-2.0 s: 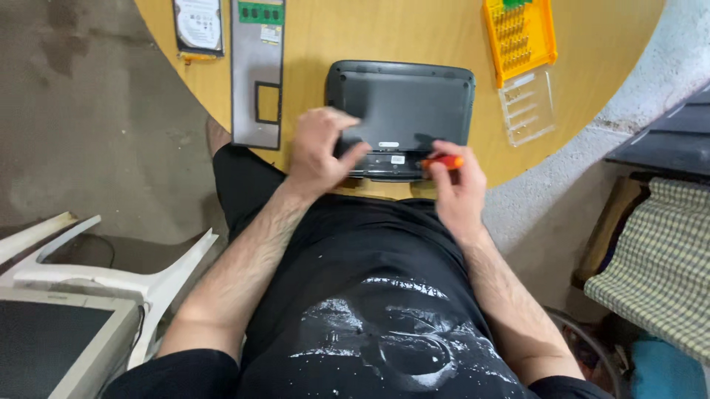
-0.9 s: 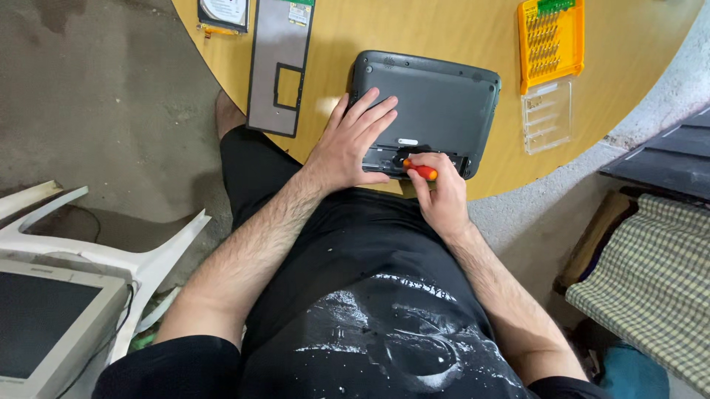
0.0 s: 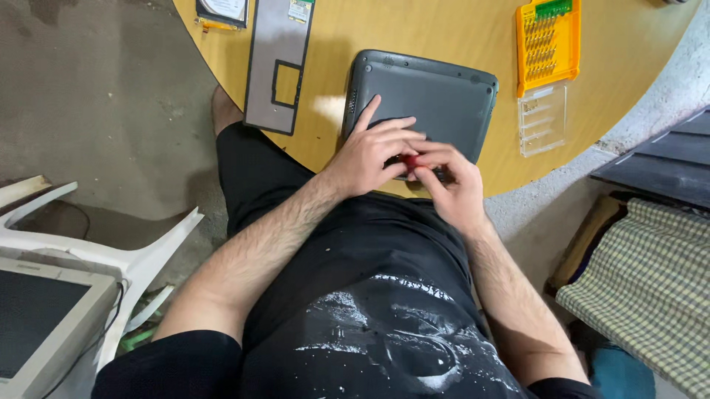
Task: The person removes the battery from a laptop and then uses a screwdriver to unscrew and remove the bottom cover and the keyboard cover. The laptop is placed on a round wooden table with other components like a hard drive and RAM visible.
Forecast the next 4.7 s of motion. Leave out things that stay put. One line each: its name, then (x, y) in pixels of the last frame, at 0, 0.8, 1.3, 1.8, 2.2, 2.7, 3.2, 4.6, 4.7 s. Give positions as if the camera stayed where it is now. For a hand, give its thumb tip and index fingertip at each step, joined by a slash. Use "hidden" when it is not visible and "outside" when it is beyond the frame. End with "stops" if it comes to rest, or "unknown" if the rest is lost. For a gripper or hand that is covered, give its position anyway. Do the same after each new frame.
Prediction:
red and orange screwdriver: (412, 162) (410, 164) (413, 168) (415, 161) (416, 168) (432, 161) (542, 147) (516, 141) (517, 140)
left hand: (415, 167)/(414, 156) (407, 163)/(402, 158) (411, 165)/(406, 156) (412, 161)/(407, 156) (413, 164)/(406, 157) (405, 171)/(411, 147) (407, 169)/(408, 152) (377, 95)/(351, 69) (376, 96)/(354, 66)
right hand: (411, 167)/(415, 159) (418, 165)/(408, 150) (415, 173)/(411, 163) (423, 164)/(418, 153) (402, 176)/(409, 158) (443, 157)/(432, 151) (506, 139)/(535, 133) (473, 150)/(497, 155) (474, 147)/(500, 153)

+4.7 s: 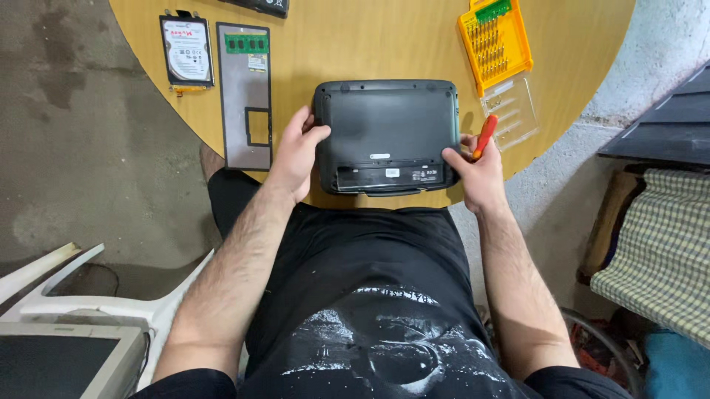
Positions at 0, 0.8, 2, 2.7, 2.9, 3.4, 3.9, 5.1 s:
small gray and white laptop: (387, 136) (399, 154) (401, 154) (396, 153) (401, 159) (400, 160) (394, 163) (380, 158)
red and orange screwdriver: (485, 137) (508, 134) (505, 160) (498, 156) (498, 161) (500, 170) (507, 175) (488, 175)
left hand: (338, 123)/(317, 99) (336, 143)/(313, 116) (336, 175)/(318, 123) (344, 167)/(323, 116) (346, 173)/(332, 121) (336, 164)/(323, 123) (327, 162)/(311, 129) (339, 179)/(338, 177)
right hand: (446, 151)/(471, 153) (473, 148)/(495, 151) (456, 167)/(488, 176) (457, 165)/(486, 174) (457, 167)/(484, 176) (456, 177)/(484, 187) (454, 179)/(489, 191) (441, 186)/(471, 185)

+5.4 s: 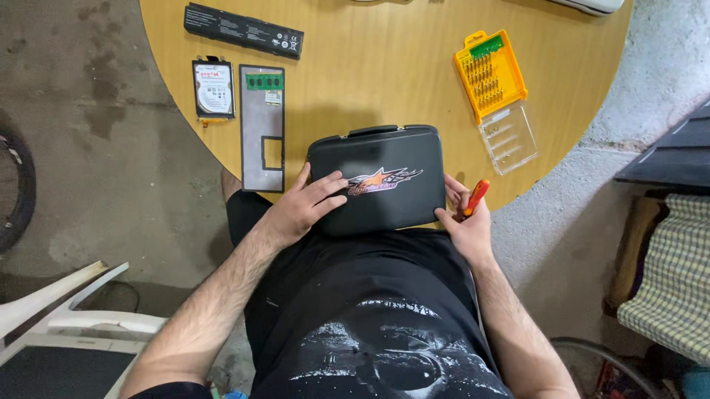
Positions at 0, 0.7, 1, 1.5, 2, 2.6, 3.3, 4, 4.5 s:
small gray and white laptop: (376, 181) (370, 182) (377, 178) (375, 142) (374, 144) (383, 132) stops
red and orange screwdriver: (475, 198) (456, 213) (453, 206) (446, 210) (445, 213) (448, 203) (486, 177) (470, 152) (463, 141)
left hand: (329, 201)/(342, 198) (331, 239)/(375, 192) (337, 233)/(375, 189) (316, 46)/(312, 47) (303, 134)/(310, 126) (317, 125)/(311, 108) (391, 194)/(383, 162) (412, 216)/(410, 163) (412, 215)/(410, 163)
right hand: (435, 210)/(462, 208) (417, 232)/(440, 190) (417, 225)/(442, 202) (419, 225)/(437, 185) (415, 228)/(444, 219) (419, 219)/(446, 212) (468, 177)/(467, 182) (455, 146)/(466, 142) (447, 143)/(456, 136)

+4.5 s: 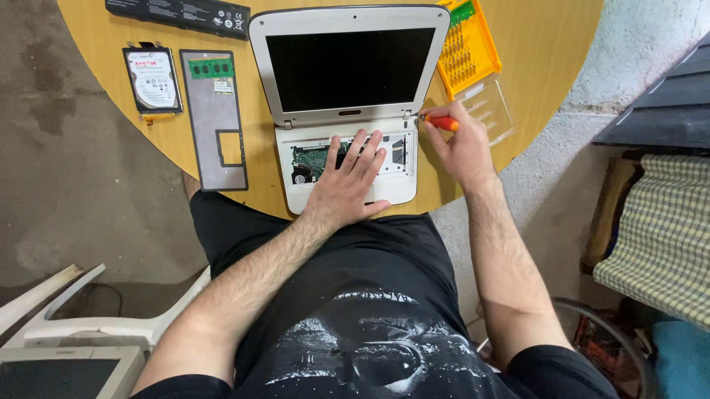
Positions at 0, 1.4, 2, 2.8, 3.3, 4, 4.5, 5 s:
red and orange screwdriver: (439, 122) (450, 95) (450, 161) (446, 171) (449, 173) (442, 176) (453, 156) (453, 180)
left hand: (390, 202)/(384, 149) (370, 211)/(379, 164) (377, 209)/(379, 161) stops
right hand: (422, 125)/(432, 117) (432, 105)/(440, 97) (438, 152)/(443, 152) (430, 160)/(437, 163) (433, 162)/(440, 164) (426, 163)/(435, 166) (444, 149)/(441, 154) (436, 173)/(442, 171)

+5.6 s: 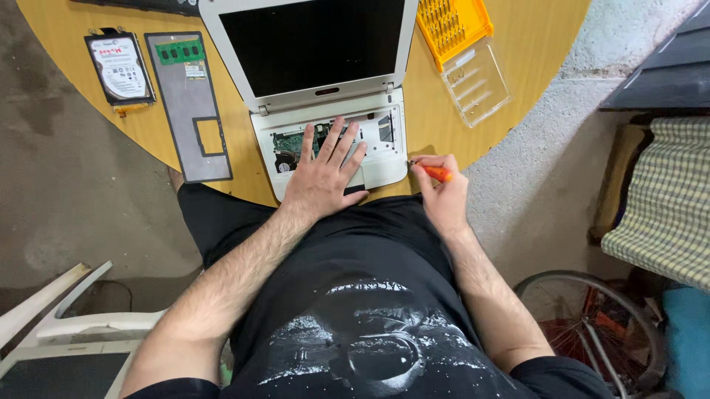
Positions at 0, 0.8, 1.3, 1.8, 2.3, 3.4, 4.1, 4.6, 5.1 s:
red and orange screwdriver: (433, 172) (448, 172) (449, 157) (453, 158) (319, 139) (271, 119) (224, 98) (203, 94) (232, 103)
left hand: (368, 192)/(365, 144) (380, 183)/(370, 138) (382, 181)/(377, 139) (363, 197)/(370, 157) (270, 158)/(249, 135) (258, 143)/(259, 128) (261, 143)/(256, 125) (300, 192)/(256, 149) (304, 207)/(265, 155)
right hand: (410, 165)/(421, 164) (432, 163)/(438, 160) (435, 152)/(436, 153) (434, 152)/(440, 150) (299, 146)/(301, 133) (264, 128)/(257, 119) (230, 114)/(214, 92) (232, 108)/(215, 91) (233, 120)/(236, 103)

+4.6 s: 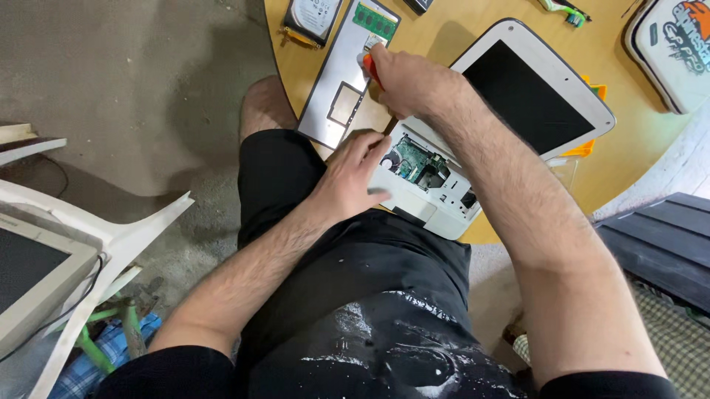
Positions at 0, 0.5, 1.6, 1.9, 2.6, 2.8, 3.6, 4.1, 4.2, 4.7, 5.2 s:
red and orange screwdriver: (373, 69) (404, 95) (418, 123) (420, 124) (408, 125) (422, 115) (415, 110) (390, 90) (404, 98) (411, 135) (405, 136)
left hand: (389, 194)/(390, 141) (374, 206)/(382, 148) (374, 200)/(378, 150) (375, 199)/(378, 148) (374, 198)/(378, 147) (373, 198)/(379, 147) (374, 200)/(376, 148) (375, 201)/(378, 148) (373, 201)/(378, 149) (374, 197)/(373, 154) (374, 197)/(374, 154)
right hand: (391, 96)/(382, 72) (396, 108)/(405, 96) (405, 134)/(408, 120) (406, 131)/(411, 119) (394, 134)/(399, 121) (403, 125)/(410, 113) (403, 120)/(411, 110) (381, 106)/(396, 99) (397, 113)/(404, 105) (396, 144)/(400, 131) (388, 146)/(392, 135)

